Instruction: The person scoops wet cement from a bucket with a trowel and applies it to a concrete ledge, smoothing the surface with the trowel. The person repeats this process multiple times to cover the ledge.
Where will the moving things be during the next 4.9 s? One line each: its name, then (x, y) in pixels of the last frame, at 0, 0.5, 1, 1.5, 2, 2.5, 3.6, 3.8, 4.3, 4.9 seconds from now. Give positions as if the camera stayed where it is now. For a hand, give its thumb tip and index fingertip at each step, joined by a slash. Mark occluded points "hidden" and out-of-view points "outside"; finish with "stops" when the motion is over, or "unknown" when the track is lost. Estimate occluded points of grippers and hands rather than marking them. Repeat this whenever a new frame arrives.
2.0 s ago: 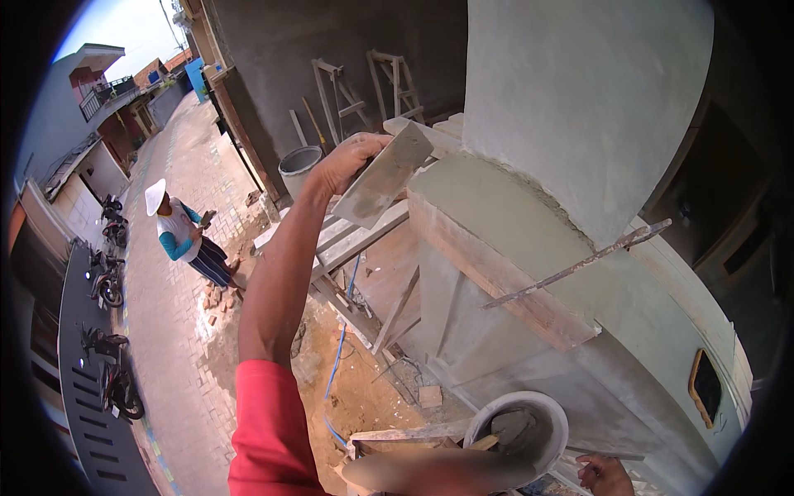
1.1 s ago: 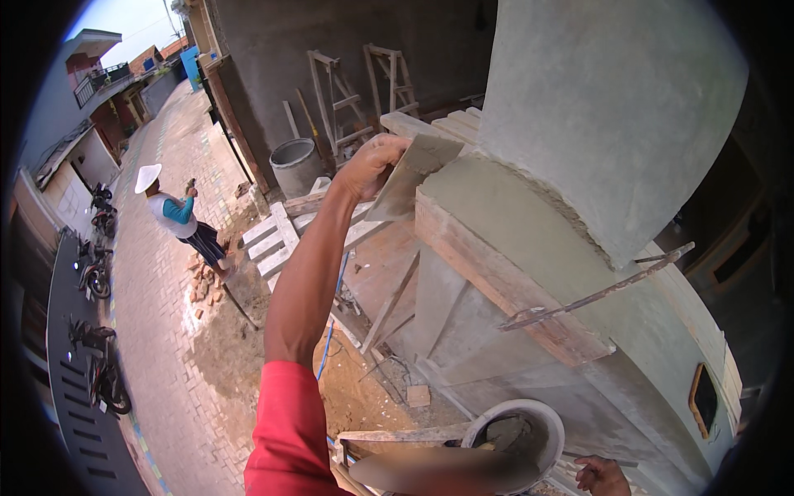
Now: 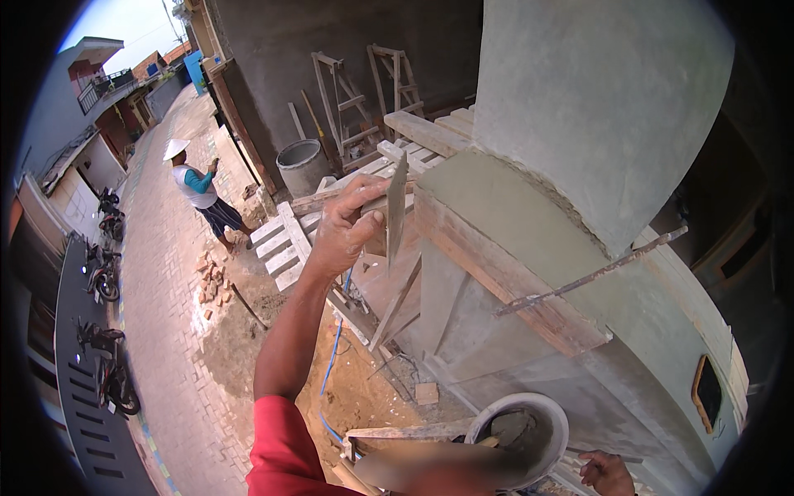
rectangular plastering float: (396, 208) (431, 217) (382, 239) (368, 223) (491, 329) (631, 423) (478, 204) (485, 206) (502, 230) (501, 202)
left hand: (383, 218)/(395, 184) (421, 232)/(428, 194) (370, 246)/(380, 206) (344, 214)/(352, 170) (431, 336)/(464, 269) (490, 391)/(501, 348) (472, 244)/(436, 212) stops
right hand: (591, 476)/(588, 460) (591, 475)/(589, 461) (592, 475)/(588, 462) (594, 478)/(591, 464) (621, 401)/(600, 357) (622, 448)/(611, 380) (505, 182)/(482, 163) (506, 181)/(491, 166) (517, 208)/(516, 195) (524, 196)/(504, 149)

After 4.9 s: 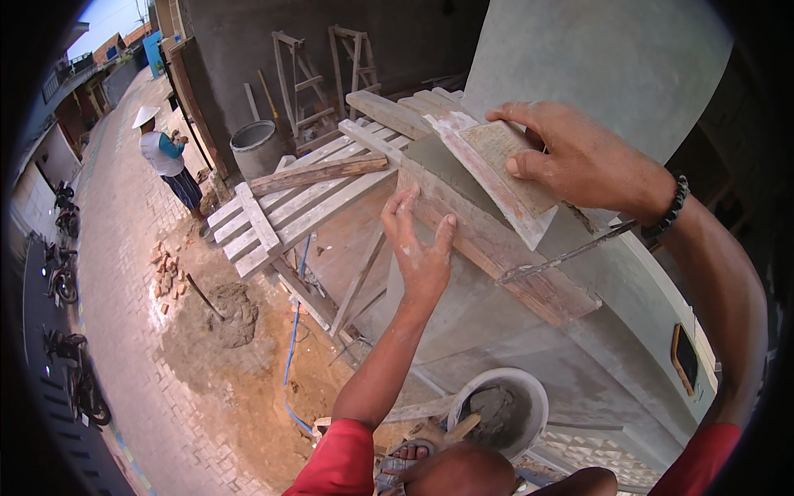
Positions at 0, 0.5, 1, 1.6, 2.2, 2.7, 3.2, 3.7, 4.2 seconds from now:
rectangular plastering float: (494, 174) (492, 164) (468, 175) (481, 165) (449, 77) (435, 107) (394, 119) (536, 40) (635, 445)
left hand: (455, 220)/(415, 187) (480, 238)/(436, 200) (481, 240)/(436, 203) (484, 241)/(439, 205) (479, 240)/(430, 206) unknown
right hand: (518, 168)/(496, 123) (503, 154)/(489, 126) (478, 171)/(460, 138) (491, 150)/(468, 127) (439, 55)/(432, 56) (426, 86)/(426, 92) (382, 95)/(384, 103) outside/(542, 22) (660, 437)/(653, 416)

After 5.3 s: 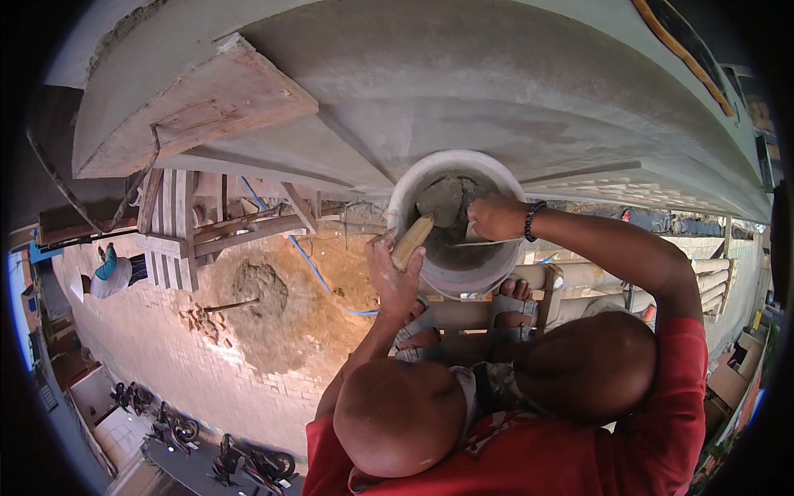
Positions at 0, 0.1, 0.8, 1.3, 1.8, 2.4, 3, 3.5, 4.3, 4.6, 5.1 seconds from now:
rectangular plastering float: (486, 238) (485, 238) (484, 245) (529, 243) (649, 167) outside (168, 19) (95, 71) (125, 54) (84, 77) (91, 95)
left hand: (420, 252)/(393, 232) (419, 249)/(389, 232) (418, 253)/(401, 245) (415, 254)/(393, 241) (234, 234)/(185, 221) (153, 176)/(145, 159) (154, 163)/(152, 148) (142, 178)/(134, 159) (159, 137)/(127, 141) (165, 130)/(135, 134) (156, 141)/(133, 139)
right hand: (477, 231)/(480, 226) (475, 230)/(480, 225) (474, 232)/(480, 234) (554, 230)/(516, 219) (742, 205)/(636, 70) unknown

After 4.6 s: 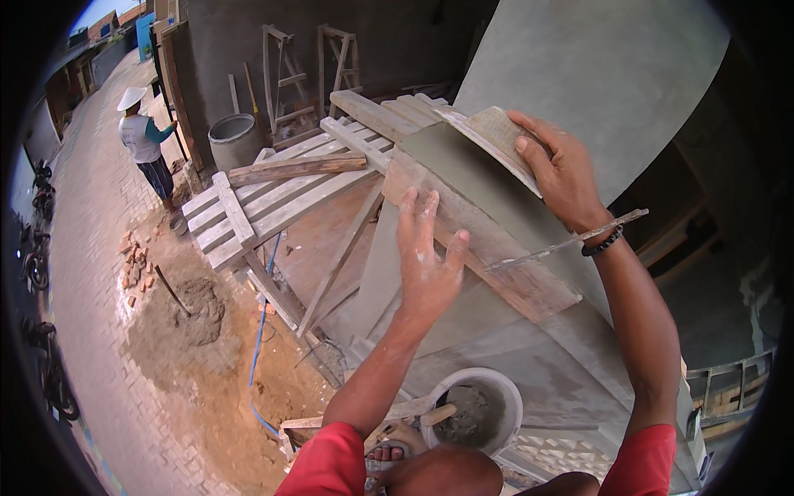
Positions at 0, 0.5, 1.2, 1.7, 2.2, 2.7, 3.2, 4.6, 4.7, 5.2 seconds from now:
rectangular plastering float: (494, 145) (473, 151) (526, 212) (574, 243) (477, 155) (522, 205) (582, 277) (568, 265) (591, 308) (534, 219)
right hand: (525, 143)/(514, 119) (505, 140)/(492, 122) (565, 216)/(551, 189) (609, 262)/(605, 234) (509, 153)/(498, 131) (559, 211)/(546, 187) (615, 295)/(609, 271) (600, 283)/(591, 256) (625, 319)/(619, 294) (573, 235)/(564, 209)

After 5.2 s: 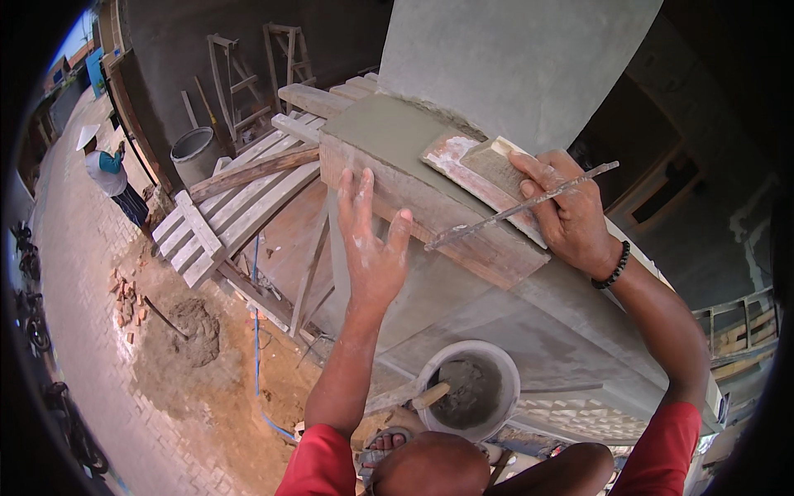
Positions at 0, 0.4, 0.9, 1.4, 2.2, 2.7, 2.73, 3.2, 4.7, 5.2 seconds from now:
rectangular plastering float: (486, 180) (553, 231) (621, 251) (592, 261) (589, 265) (512, 192) (517, 198) (587, 247) (551, 219) (411, 134)
right hand: (533, 191)/(518, 163) (592, 240)/(577, 212) (652, 256)/(643, 232) (623, 274)/(612, 250) (624, 272)/(613, 248) (556, 202)/(540, 177) (555, 201)/(539, 177) (624, 255)/(614, 230) (601, 227)/(589, 201) (446, 126)/(427, 105)

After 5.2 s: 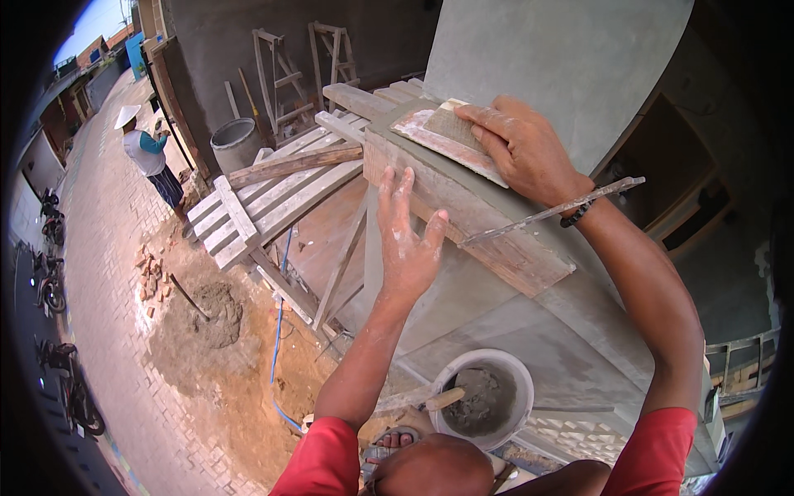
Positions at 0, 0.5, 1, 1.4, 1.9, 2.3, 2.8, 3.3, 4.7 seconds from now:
rectangular plastering float: (452, 139) (548, 226) (626, 304) (575, 227) (636, 278) (568, 228) (662, 324) (657, 349) (645, 381)
left hand: (445, 213)/(409, 172) (443, 212)/(406, 171) (439, 213)/(403, 171) (442, 211)/(405, 169) (441, 213)/(402, 169) (437, 213)/(403, 171) (437, 212)/(402, 172) (341, 125)/(353, 127) (369, 69)/(416, 102)
right hand: (485, 133)/(468, 112) (593, 236)/(575, 212) (664, 308)/(654, 285) (619, 233)/(604, 209) (669, 287)/(661, 262) (610, 234)/(595, 211) (697, 338)/(693, 314) (693, 358)/(688, 334) (676, 383)/(667, 365)

